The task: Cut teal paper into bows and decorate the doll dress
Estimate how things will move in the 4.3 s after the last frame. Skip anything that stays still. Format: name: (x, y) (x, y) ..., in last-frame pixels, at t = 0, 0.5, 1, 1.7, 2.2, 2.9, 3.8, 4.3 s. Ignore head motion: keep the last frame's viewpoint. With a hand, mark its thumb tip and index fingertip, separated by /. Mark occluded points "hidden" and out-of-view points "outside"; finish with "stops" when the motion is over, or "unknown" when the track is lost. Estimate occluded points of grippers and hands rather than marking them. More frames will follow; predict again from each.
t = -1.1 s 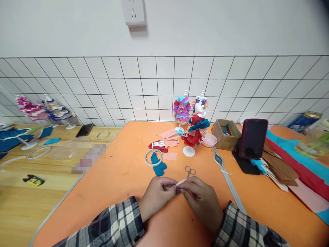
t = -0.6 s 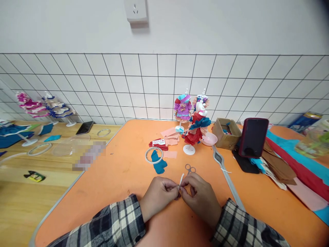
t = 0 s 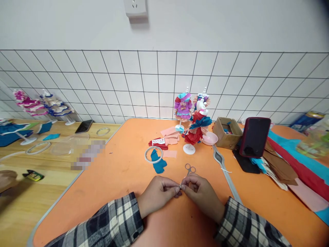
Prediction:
left hand: (181, 190)/(183, 197) (179, 193)/(184, 201) (181, 187)/(184, 193) (181, 192)/(182, 198) (179, 191)/(182, 193) (182, 184)/(185, 191) (181, 186)/(185, 192) (183, 187)/(182, 194)
right hand: (183, 187)/(182, 190) (184, 190)/(180, 190) (184, 187)/(180, 184) (185, 187)/(184, 192) (183, 186)/(180, 189) (185, 184)/(180, 183) (185, 186)/(179, 184) (185, 186)/(179, 186)

